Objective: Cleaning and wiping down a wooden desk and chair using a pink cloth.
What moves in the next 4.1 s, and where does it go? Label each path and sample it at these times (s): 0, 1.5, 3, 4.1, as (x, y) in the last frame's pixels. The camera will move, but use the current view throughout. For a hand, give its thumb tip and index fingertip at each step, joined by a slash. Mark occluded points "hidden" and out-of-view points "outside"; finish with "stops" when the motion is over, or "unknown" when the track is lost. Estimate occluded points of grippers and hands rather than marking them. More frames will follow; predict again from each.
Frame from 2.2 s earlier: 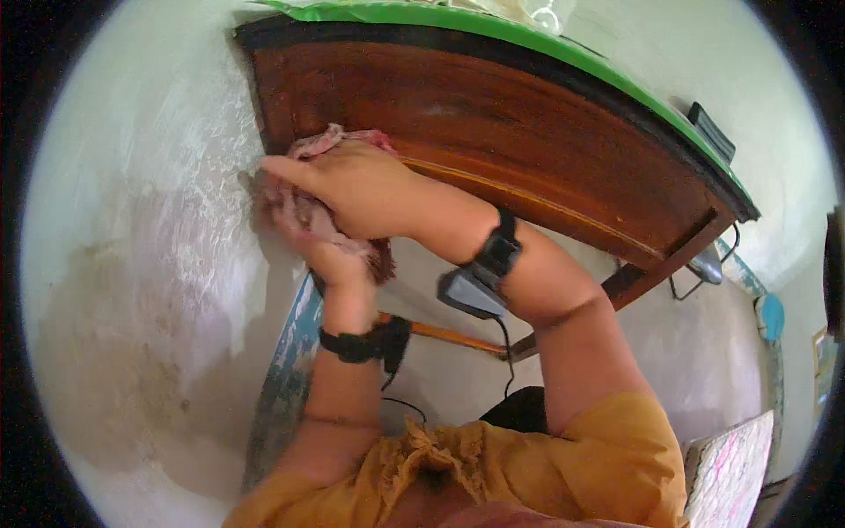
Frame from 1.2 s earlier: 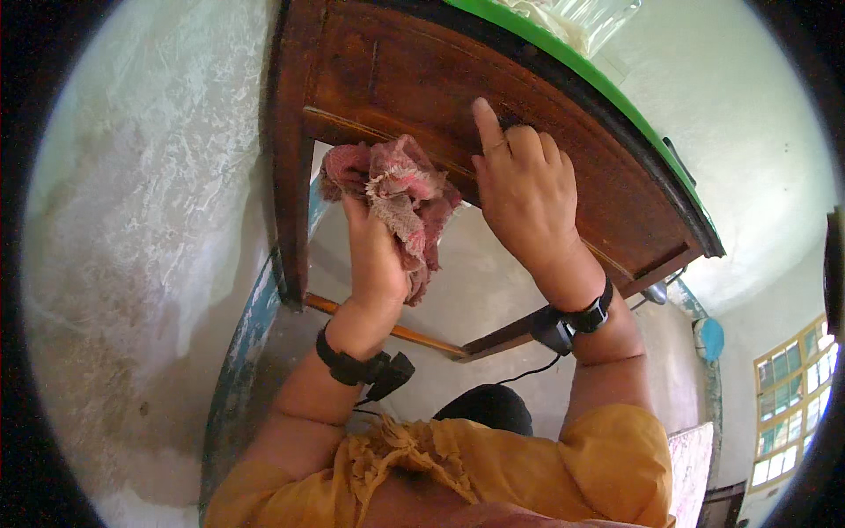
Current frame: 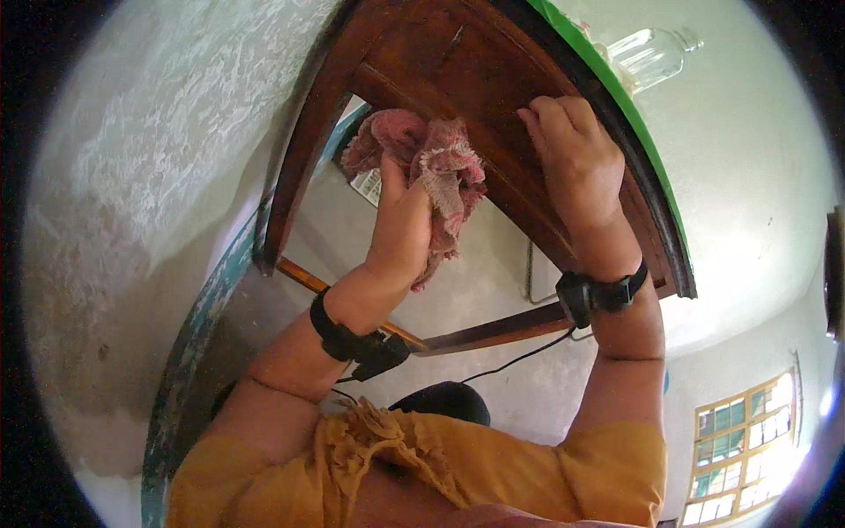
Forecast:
pink cloth: (429, 172) (433, 167) (433, 170) (379, 64)
left hand: (439, 163)/(428, 131) (445, 163)/(437, 136) (445, 161)/(434, 130) (431, 95)/(411, 68)
right hand: (528, 120)/(538, 108) (532, 114)/(544, 114) (541, 125)/(546, 118) (550, 241)/(558, 239)

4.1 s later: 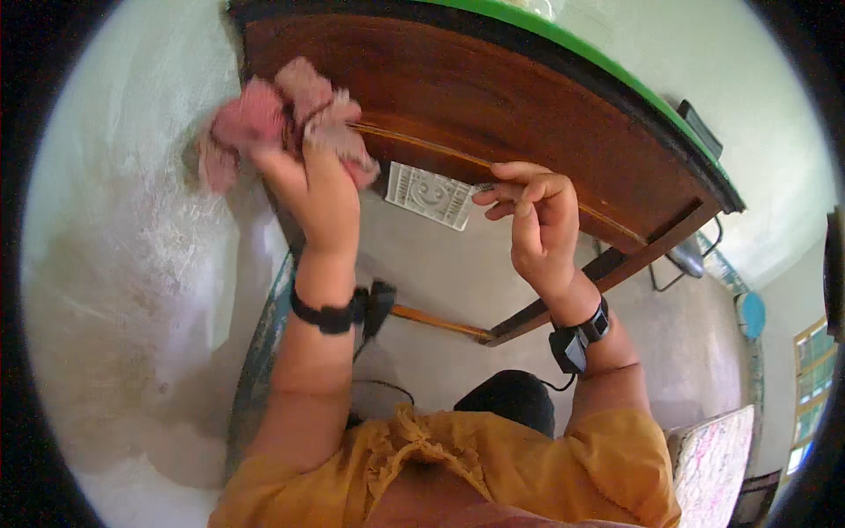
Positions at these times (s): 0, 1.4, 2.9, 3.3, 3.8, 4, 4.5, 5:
pink cloth: (280, 119) (415, 169) (386, 150) (390, 153) (396, 147) (401, 144) (386, 150) (403, 145)
left hand: (333, 117)/(313, 103) (435, 93)/(435, 70) (420, 85)/(422, 76) (428, 80)/(434, 76) (417, 102)/(434, 81) (430, 83)/(443, 70) (414, 87)/(426, 79) (441, 72)/(442, 66)
right hand: (523, 199)/(529, 195) (487, 177)/(483, 159) (482, 170)/(479, 156) (482, 174)/(480, 158) stops

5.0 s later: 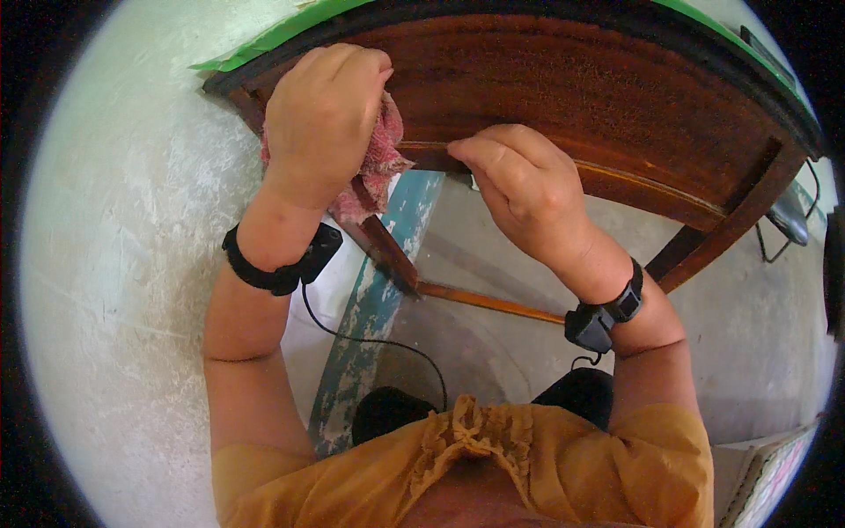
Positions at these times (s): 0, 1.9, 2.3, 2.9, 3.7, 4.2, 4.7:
pink cloth: (374, 158) (377, 167) (380, 175) (416, 239) (428, 276) (367, 133) (332, 152)
small thin scraps of debris: hidden hidden hidden hidden (424, 187) (426, 152) (393, 177)
left hand: (384, 73)/(380, 67) (381, 78)/(377, 61) (384, 79)/(385, 73) (410, 147)/(406, 140) (412, 195)/(406, 184) (401, 136)/(377, 105) (309, 110)/(291, 96)
right hand: (477, 160)/(462, 146) (476, 163)/(457, 144) (475, 159)/(461, 147) (469, 153)/(463, 127) (428, 185)/(429, 176) (432, 161)/(422, 142) (401, 186)/(381, 175)

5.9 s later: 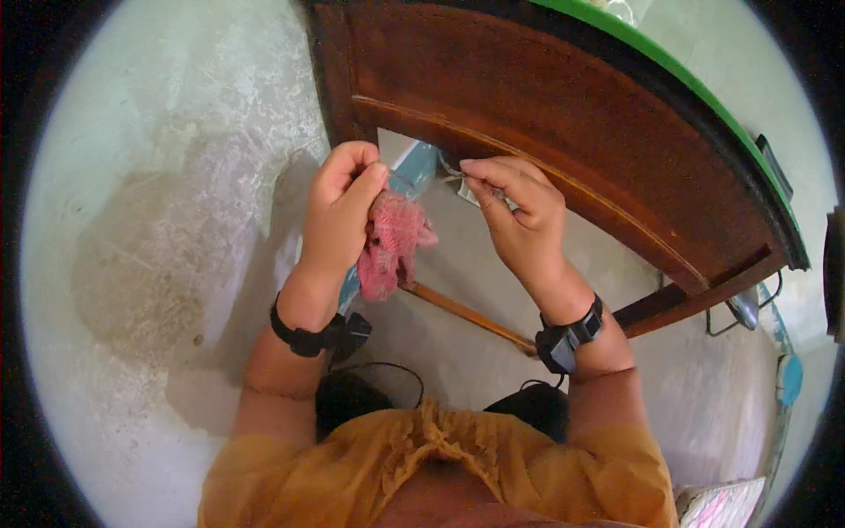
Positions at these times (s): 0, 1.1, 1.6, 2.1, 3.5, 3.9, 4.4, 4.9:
pink cloth: (392, 240) (393, 101) (478, 144) (410, 155) (620, 222) (691, 75) (667, 86) (783, 183)
small thin scraps of debris: (461, 174) (508, 226) (548, 207) (442, 133) hidden hidden hidden hidden
left hand: (380, 166)/(380, 167) (416, 85)/(381, 55) (507, 127)/(502, 88) (388, 127)/(418, 123) (590, 172)/(640, 214) (707, 80)/(690, 63) (678, 103)/(675, 81) (782, 171)/(781, 171)
right hand: (469, 182)/(468, 164) (486, 230)/(479, 221) (545, 213)/(546, 195) (448, 132)/(432, 128) (752, 261)/(732, 275) unknown

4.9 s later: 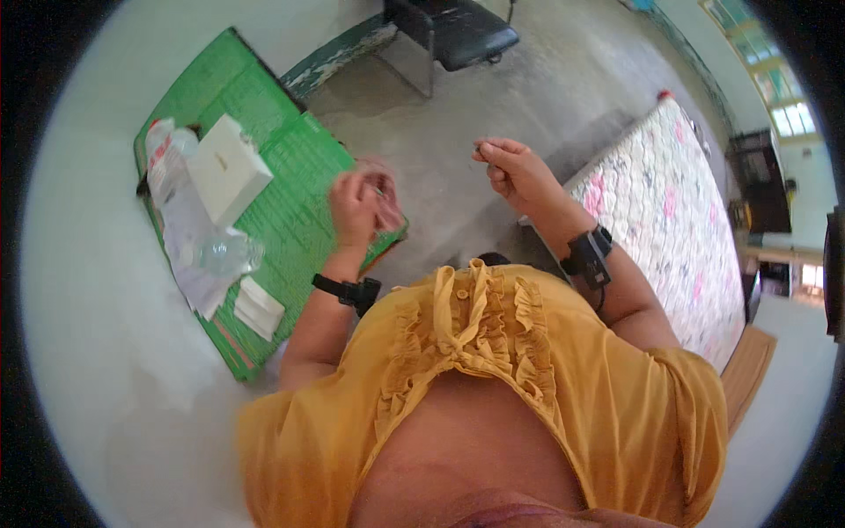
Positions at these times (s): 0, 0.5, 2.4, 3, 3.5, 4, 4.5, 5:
pink cloth: (376, 198) (473, 90) (667, 5) (680, 5) (702, 27) (715, 46) (714, 53) (715, 55)
small thin scraps of debris: (477, 149) (562, 70) (675, 4) (689, 8) (709, 30) (724, 51) (732, 71) hidden
left hand: (370, 188)/(371, 174) (456, 74)/(462, 67) (674, 3)/(674, 7) (688, 6)/(689, 9) (709, 29)/(708, 32) (723, 50)/(721, 52) (722, 60)/(720, 61) (719, 56)/(718, 57)
right hand: (487, 144)/(478, 144) (570, 67)/(560, 67) (677, 7)/(677, 5) (690, 9)/(690, 10) (710, 31)/(711, 31) (724, 51)/(725, 51) (731, 70)/(730, 70) (722, 98)/(724, 101)

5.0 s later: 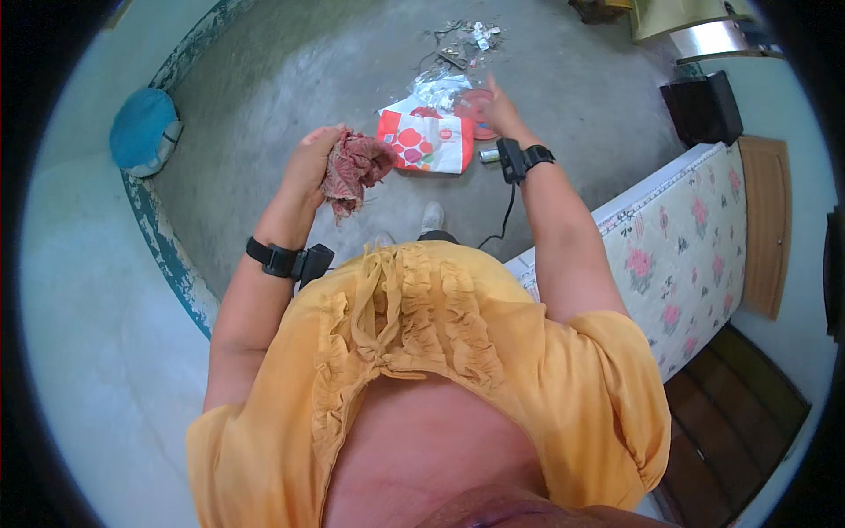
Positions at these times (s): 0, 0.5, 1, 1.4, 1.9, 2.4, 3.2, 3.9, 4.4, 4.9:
pink cloth: (354, 169) (388, 117) (296, 52) outside outside hidden hidden outside hidden hidden
left hand: (342, 124)/(349, 130) (344, 73)/(381, 87) (277, 63)/(288, 54) (213, 17)/(224, 7) outside unknown
right hand: (476, 95)/(480, 79) (440, 125)/(426, 112) (326, 24)/(329, 24) outside outside unknown

